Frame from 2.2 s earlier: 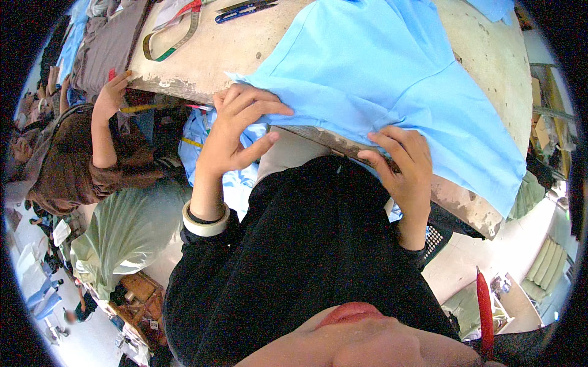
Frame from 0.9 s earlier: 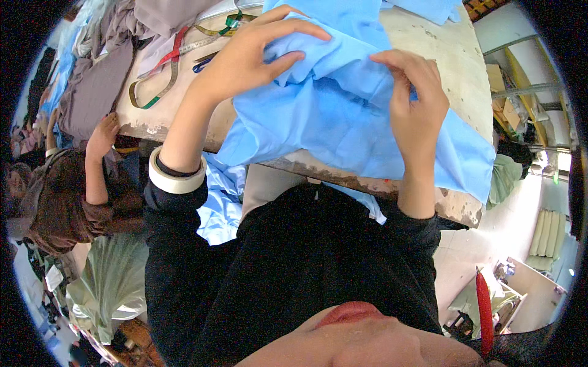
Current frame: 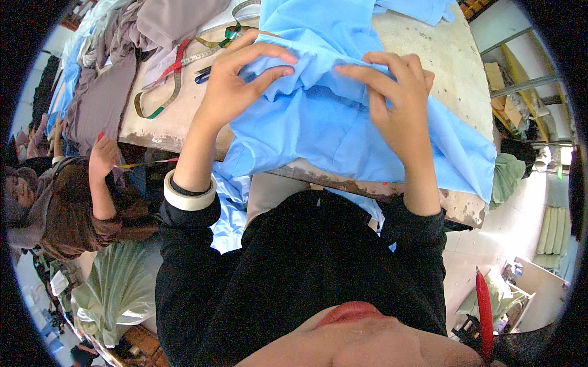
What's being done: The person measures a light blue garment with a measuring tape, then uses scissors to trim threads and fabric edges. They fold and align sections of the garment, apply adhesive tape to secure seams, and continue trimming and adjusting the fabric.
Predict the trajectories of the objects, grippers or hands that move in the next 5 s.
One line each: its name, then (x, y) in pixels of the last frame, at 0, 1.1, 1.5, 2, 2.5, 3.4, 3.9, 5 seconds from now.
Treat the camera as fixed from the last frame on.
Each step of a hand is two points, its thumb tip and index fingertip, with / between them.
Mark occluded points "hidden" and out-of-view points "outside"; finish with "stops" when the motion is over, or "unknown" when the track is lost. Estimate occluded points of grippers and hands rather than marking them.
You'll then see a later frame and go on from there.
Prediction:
light blue garment: (335, 101) (337, 113) (339, 104) (328, 107) (335, 98) (331, 106) (327, 116) (362, 115)
roll of masking tape: (189, 195) (201, 253) (200, 242) (205, 242) (218, 240) (244, 244) (243, 235) (297, 206)
left hand: (287, 75)/(291, 55) (244, 154)/(252, 144) (237, 129)/(247, 120) (200, 119)/(214, 103) (267, 144)/(275, 135) (324, 140)/(326, 124) (334, 155)/(330, 127) (374, 132)/(370, 107)
right hand: (373, 86)/(346, 71) (337, 168)/(341, 159) (341, 155)/(348, 149) (349, 167)/(342, 152) (451, 219)/(460, 198) (347, 193)/(342, 174) (429, 191)/(430, 182) (425, 158)/(425, 147)

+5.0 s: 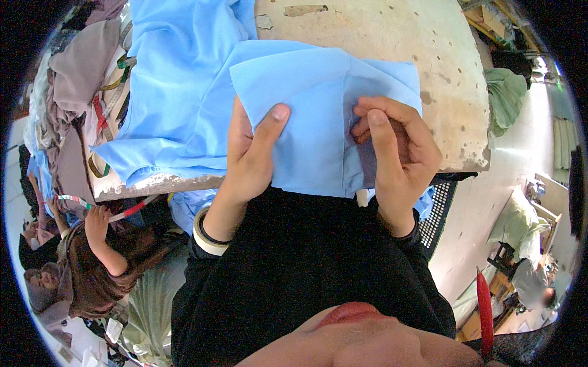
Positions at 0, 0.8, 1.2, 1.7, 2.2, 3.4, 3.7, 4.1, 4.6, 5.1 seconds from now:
light blue garment: (253, 96) (253, 98) (253, 99) (250, 98) (250, 99) (252, 101) (252, 100) (240, 96) (270, 85) (264, 82)
roll of masking tape: (212, 237) (213, 237) (213, 237) (213, 238) (214, 239) (216, 238) (215, 238) (211, 241) (220, 224) (223, 220)
right hand: (368, 115)/(363, 99) (338, 124)/(350, 109) (343, 123)/(357, 85) (317, 150)/(350, 80) (318, 150)/(360, 74) (359, 123)/(344, 115) (353, 167)/(350, 140) (380, 156)/(382, 128) (430, 109)/(429, 89) (444, 108)/(435, 87)

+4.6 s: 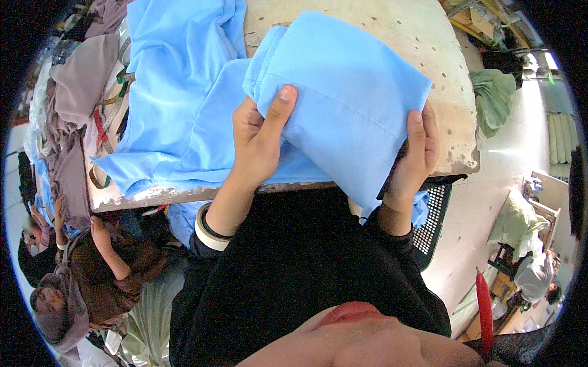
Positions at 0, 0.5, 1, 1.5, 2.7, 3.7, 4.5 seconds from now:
light blue garment: (257, 101) (252, 98) (227, 114) (215, 132) (217, 147) stops
roll of masking tape: (213, 231) (215, 227) (200, 254) (195, 259) (188, 265) (184, 260) (181, 259)
left hand: (293, 92)/(301, 82) (292, 103)/(298, 86) (225, 141)/(254, 86) (230, 157)/(215, 92) (257, 175)/(174, 109) (268, 186)/(159, 116) (276, 182)/(116, 169)
right hand: (412, 116)/(412, 96) (426, 113)/(417, 93) (316, 194)/(302, 187) (363, 140)/(367, 122) (287, 168)/(291, 163) (289, 179)/(288, 166) (293, 181)/(293, 173)

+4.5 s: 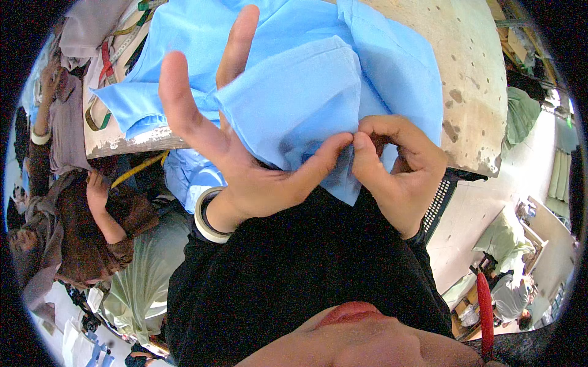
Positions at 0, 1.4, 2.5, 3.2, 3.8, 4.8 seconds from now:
light blue garment: (280, 78) (279, 80) (245, 16) (261, 19) (286, 16) (261, 5)
dark blue thread snips: hidden hidden (139, 57) hidden (570, 193) (410, 35)
roll of masking tape: (212, 220) (213, 220) (212, 201) (186, 167) (153, 147) (155, 133)
left hand: (340, 136)/(136, 70) (333, 132)/(213, 33) (297, 76)/(293, 70) outside outside (300, 26)/(311, 29)
right hand: (355, 139)/(357, 130) (340, 146)/(351, 138) (150, 52)/(151, 39) unknown

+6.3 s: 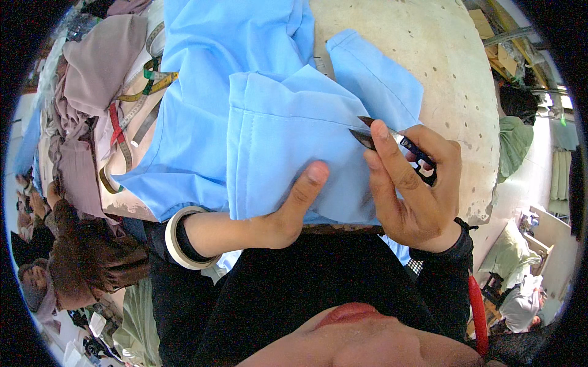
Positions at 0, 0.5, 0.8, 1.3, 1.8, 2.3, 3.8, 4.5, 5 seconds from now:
light blue garment: (266, 119) (268, 117) (268, 117) (268, 117) (269, 118) (269, 118) (281, 106) (273, 109) (276, 109)
dark blue thread snips: (397, 147) (399, 143) (397, 141) (399, 145) (402, 144) (401, 144) (472, 149) (471, 139) (491, 136)
left hand: (318, 173)/(318, 149) (324, 171)/(325, 142) (320, 167)/(322, 141) (323, 170)/(323, 140) (325, 172)/(326, 147) (324, 171)/(323, 139) (237, 77)/(231, 86) (238, 90)/(230, 102) (186, 96)/(231, 69)
right hand: (379, 159)/(374, 127) (380, 152)/(377, 120) (376, 151)/(375, 114) (377, 152)/(375, 120) (374, 152)/(376, 119) (371, 152)/(373, 121) (417, 108)/(419, 86) (425, 100)/(441, 111) (452, 104)/(443, 67)

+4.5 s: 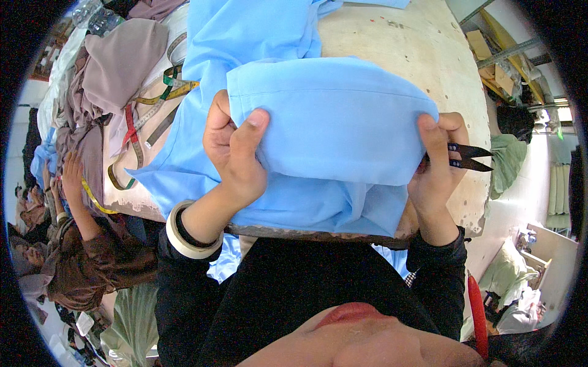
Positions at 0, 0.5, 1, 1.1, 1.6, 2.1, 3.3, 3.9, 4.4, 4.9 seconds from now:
light blue garment: (285, 124) (288, 124) (301, 120) (301, 121) (291, 127) (271, 121) (254, 117) stops
dark blue thread snips: (459, 156) (478, 151) (477, 149) (478, 150) (458, 107) (410, 94) (416, 99) stops
roll of masking tape: (193, 233) (193, 233) (196, 231) (196, 231) (191, 229) (208, 190) (308, 110) stops
left hand: (257, 105)/(248, 115) (213, 105)/(251, 87) (274, 105)/(272, 73) (269, 107)/(272, 74) (289, 88)/(281, 62) (324, 46)/(332, 41) (322, 132)/(336, 96) (334, 156)/(340, 119) (334, 148)/(341, 119) (334, 147)/(344, 109)
right hand: (414, 120)/(428, 129) (436, 122)/(430, 91) (440, 110)/(458, 118) (441, 110)/(458, 116) (428, 79)/(445, 77) (372, 87)/(379, 74) (326, 127)/(328, 86) (346, 127)/(345, 124) (345, 126)/(347, 116) (334, 131)/(334, 116)

